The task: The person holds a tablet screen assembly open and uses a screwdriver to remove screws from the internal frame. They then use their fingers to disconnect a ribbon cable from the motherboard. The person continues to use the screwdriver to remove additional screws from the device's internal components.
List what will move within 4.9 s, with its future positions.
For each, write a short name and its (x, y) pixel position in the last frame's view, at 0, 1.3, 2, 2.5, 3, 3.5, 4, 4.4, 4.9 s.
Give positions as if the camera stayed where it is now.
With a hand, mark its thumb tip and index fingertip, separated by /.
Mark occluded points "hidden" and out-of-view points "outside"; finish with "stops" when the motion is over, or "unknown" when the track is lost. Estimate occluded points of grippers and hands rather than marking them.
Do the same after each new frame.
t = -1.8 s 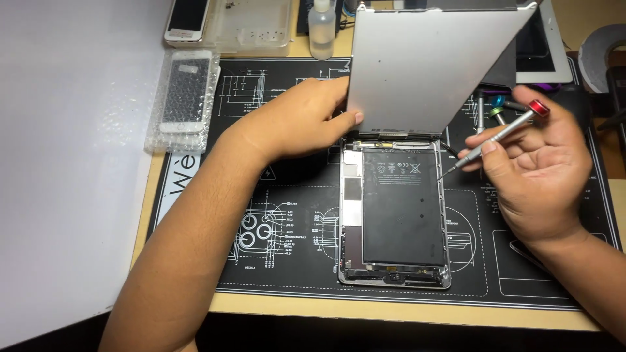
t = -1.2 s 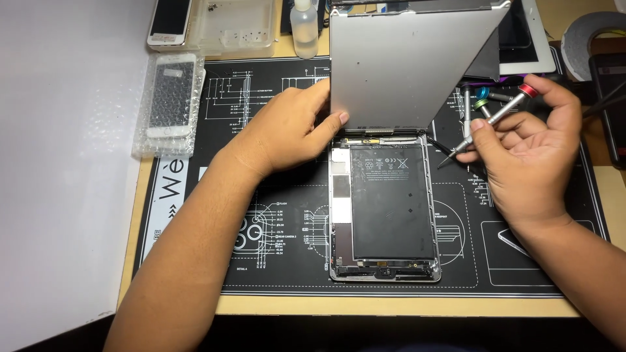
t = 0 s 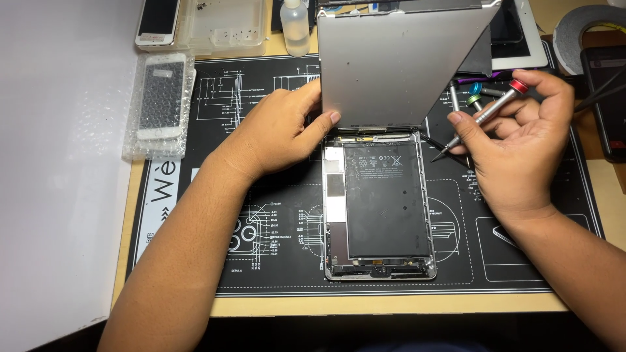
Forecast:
slim silver and black hand tool: (455, 103) (455, 103) (455, 103) (455, 103) (455, 103) (445, 125) (444, 135) stops
right hand: (456, 116)/(519, 81) (472, 106)/(506, 69) (471, 105)/(512, 72) (468, 106)/(512, 73) (479, 103)/(511, 73) (481, 100)/(515, 74) (475, 103)/(510, 74) (471, 105)/(508, 76) (472, 104)/(503, 74)

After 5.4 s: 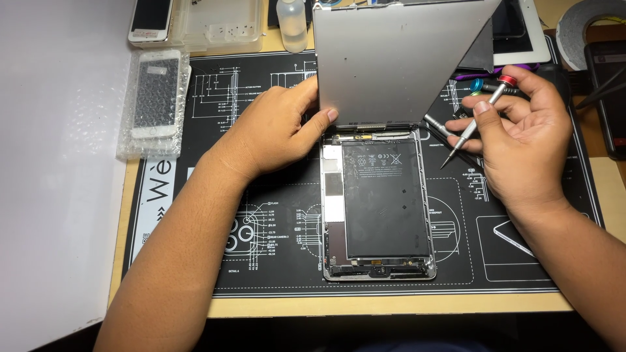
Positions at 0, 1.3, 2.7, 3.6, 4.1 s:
red-capped silver screwdriver: (477, 120) (498, 143) (354, 127) (349, 124) (346, 126)
tablet screen assembly: (391, 63) (386, 62) (401, 51) stops
right hand: (478, 99)/(504, 73) (490, 142)/(562, 107) (346, 132)/(373, 96) (343, 130)/(367, 92) (336, 133)/(360, 93)

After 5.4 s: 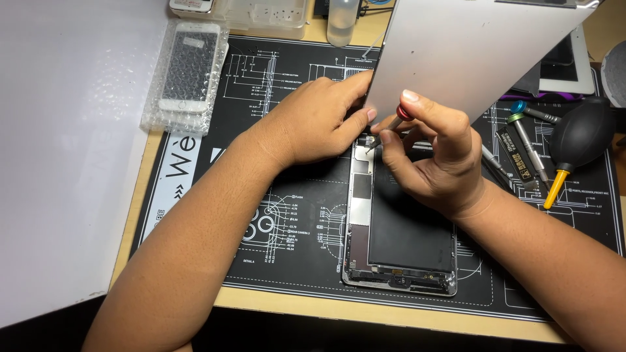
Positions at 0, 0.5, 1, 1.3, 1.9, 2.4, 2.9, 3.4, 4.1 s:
red-capped silver screwdriver: (387, 130) (387, 129) (389, 128) (403, 132) (389, 180) (390, 181) (390, 180) (460, 183) (410, 128)
left hand: (369, 113)/(363, 109) (370, 114)/(364, 108) (369, 113)/(366, 108) (370, 114)/(367, 106) (368, 113)/(365, 106) (369, 114)/(370, 103) (369, 106)/(383, 82) (369, 114)/(368, 107) (372, 114)/(360, 110)
right hand: (387, 133)/(411, 102) (378, 133)/(410, 102) (379, 133)/(411, 102) (392, 140)/(425, 115) (385, 175)/(371, 151) (387, 175)/(371, 151) (383, 173)/(373, 152) (439, 168)/(418, 164) (391, 141)/(457, 80)

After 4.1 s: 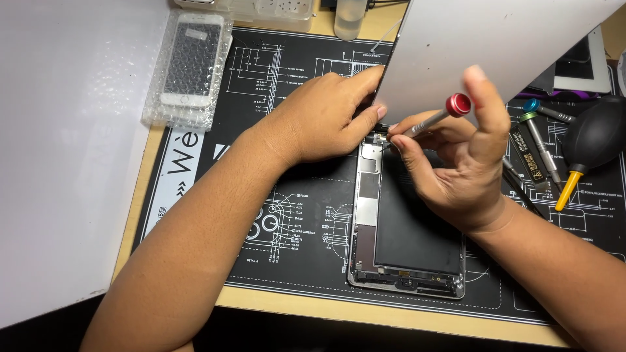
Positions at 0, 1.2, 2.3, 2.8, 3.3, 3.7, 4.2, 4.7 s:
red-capped silver screwdriver: (421, 127) (402, 127) (412, 123) (419, 132) (406, 132) (417, 113) (413, 112) (432, 125)
right hand: (399, 140)/(473, 77) (390, 139)/(420, 94) (409, 135)/(444, 83) (401, 147)/(441, 88) (400, 137)/(402, 122) (405, 120)/(414, 94) (403, 120)/(407, 96) (409, 136)/(490, 68)

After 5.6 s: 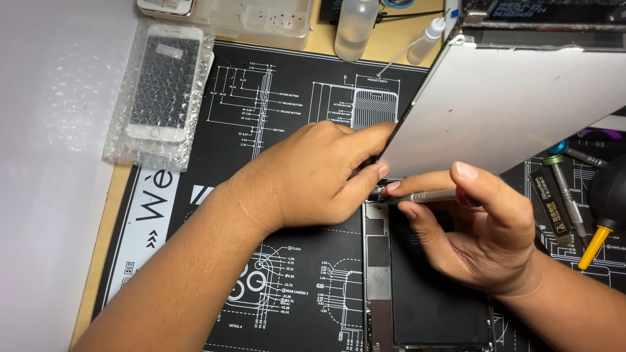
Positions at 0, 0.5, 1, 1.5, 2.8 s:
red-capped silver screwdriver: (425, 198) (418, 194) (429, 269) (410, 246) (377, 290)
tablet screen assembly: (504, 100) (497, 97) (501, 111) (506, 111) (499, 112)
left hand: (380, 167)/(372, 165) (377, 166)/(374, 166) (377, 170)/(383, 157) (378, 172)/(381, 157) (379, 171)/(372, 162)
right hand: (409, 211)/(469, 170) (404, 207)/(458, 165) (399, 262)/(410, 245) (392, 256)/(432, 196) (347, 288)/(344, 267)

